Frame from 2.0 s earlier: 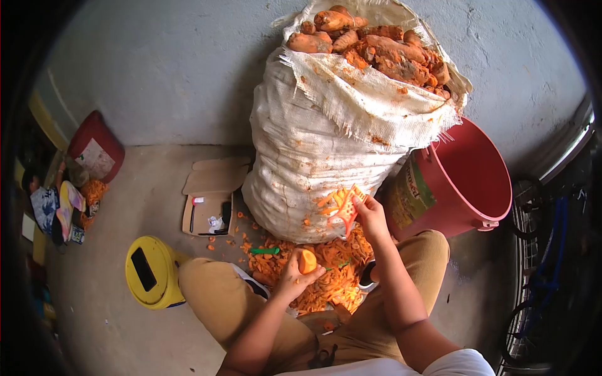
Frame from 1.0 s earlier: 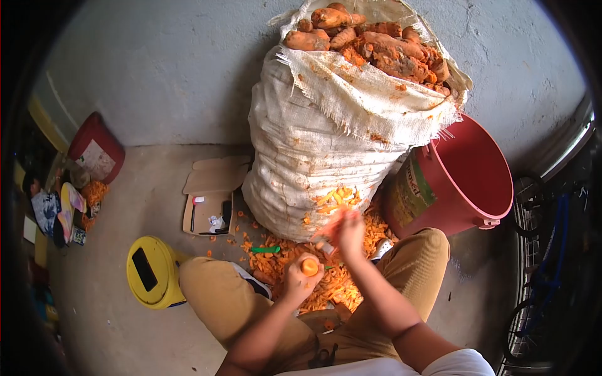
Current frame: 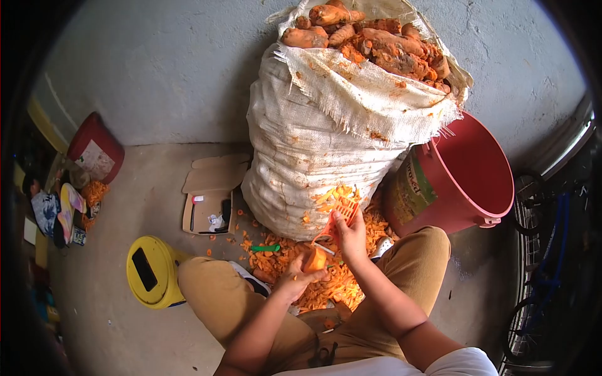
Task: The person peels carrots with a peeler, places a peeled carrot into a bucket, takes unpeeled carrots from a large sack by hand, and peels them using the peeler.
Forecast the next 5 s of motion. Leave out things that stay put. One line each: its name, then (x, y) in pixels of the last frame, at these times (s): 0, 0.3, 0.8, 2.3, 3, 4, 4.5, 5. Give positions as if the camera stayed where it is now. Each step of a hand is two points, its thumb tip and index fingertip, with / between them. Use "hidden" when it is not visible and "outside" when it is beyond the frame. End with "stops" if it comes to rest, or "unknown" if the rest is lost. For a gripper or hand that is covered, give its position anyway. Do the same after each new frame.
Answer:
orange plastic peeler: (335, 226) (319, 238) (320, 234) (316, 242) (317, 242) (319, 240) (319, 241) (346, 211)
left hand: (322, 269)/(319, 254) (322, 278)/(320, 263) (323, 278)/(321, 265) (301, 243)/(316, 237) (298, 245)/(316, 241) (298, 247)/(315, 242) (296, 246)/(314, 246) (306, 250)/(321, 260)
right hand: (337, 212)/(342, 204) (324, 223)/(331, 215) (322, 220)/(329, 207) (316, 230)/(325, 225) (319, 230)/(323, 219) (322, 226)/(328, 217) (320, 228)/(324, 218) (347, 202)/(350, 199)

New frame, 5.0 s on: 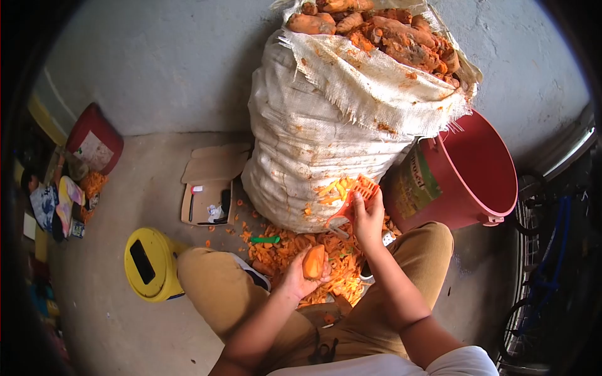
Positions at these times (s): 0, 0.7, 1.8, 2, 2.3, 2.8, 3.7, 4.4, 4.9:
orange plastic peeler: (351, 205) (343, 210) (323, 227) (351, 206) (320, 234) (331, 228) (321, 243) (349, 213) (319, 237)
partly peeled carrot: (313, 261) (317, 260) (313, 253) (310, 255) (314, 261) (315, 261) (315, 261) (296, 249) (302, 251)
left hand: (307, 244)/(323, 255) (308, 244)/(329, 255) (302, 238)/(321, 243) (300, 240)/(318, 250) (305, 243)/(324, 246) (305, 244)/(323, 253) (307, 242)/(322, 243) (284, 235)/(301, 243) (292, 237)/(313, 231)
right hand: (353, 196)/(354, 192) (349, 198)/(355, 190) (329, 212)/(335, 202) (358, 194)/(358, 191) (323, 222)/(329, 214) (336, 213)/(339, 203) (320, 228)/(327, 220) (362, 203)/(362, 200) (325, 222)/(329, 215)

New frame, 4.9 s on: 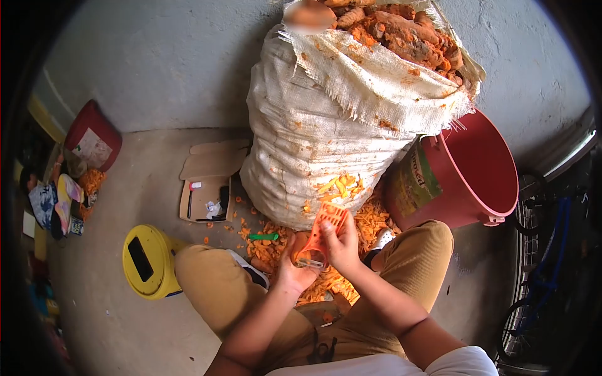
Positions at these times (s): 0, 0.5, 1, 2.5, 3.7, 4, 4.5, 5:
orange plastic peeler: (318, 236) (361, 206) (318, 241) (341, 213) (338, 229) (344, 225) (337, 223) (352, 210)
partly peeled carrot: (301, 250) (304, 254) (312, 263) (316, 263) (315, 246) (329, 259) (317, 255) (315, 263)
left hand: (290, 235)/(312, 229) (297, 238)/(315, 247) (304, 244)/(321, 245) (307, 247)/(326, 256) (315, 246)/(311, 239) (339, 268)/(334, 251) (332, 261)/(324, 245) (330, 267)/(322, 258)
right hand: (324, 221)/(328, 213) (372, 189)/(372, 181) (321, 224)/(326, 218) (349, 198)/(354, 199) (340, 217)/(332, 217) (347, 209)/(341, 212) (347, 202)/(344, 199) (364, 190)/(361, 188)

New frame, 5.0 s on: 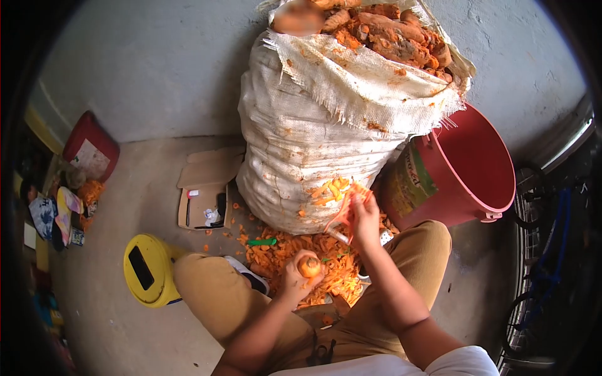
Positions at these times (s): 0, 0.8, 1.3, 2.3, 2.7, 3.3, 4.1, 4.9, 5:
orange plastic peeler: (344, 213) (328, 231) (320, 235) (317, 237) (354, 207) (320, 240) (323, 235) (327, 226) (318, 232)
partly peeled carrot: (309, 267) (310, 264) (312, 261) (312, 260) (321, 282) (312, 262) (313, 260) (307, 255) (308, 256)
left hand: (325, 271)/(317, 262) (321, 269)/(315, 258) (322, 267)/(314, 255) (323, 265)/(315, 249) (328, 292)/(327, 279) (321, 266)/(317, 251) (321, 264)/(316, 252) (321, 263)/(313, 249) (320, 261)/(312, 246)
right hand: (355, 193)/(353, 191) (335, 211)/(330, 205) (325, 214)/(323, 211) (323, 214)/(320, 210) (364, 190)/(360, 190) (331, 219)/(330, 220) (332, 212)/(329, 211) (334, 202)/(331, 200) (325, 211)/(323, 207)

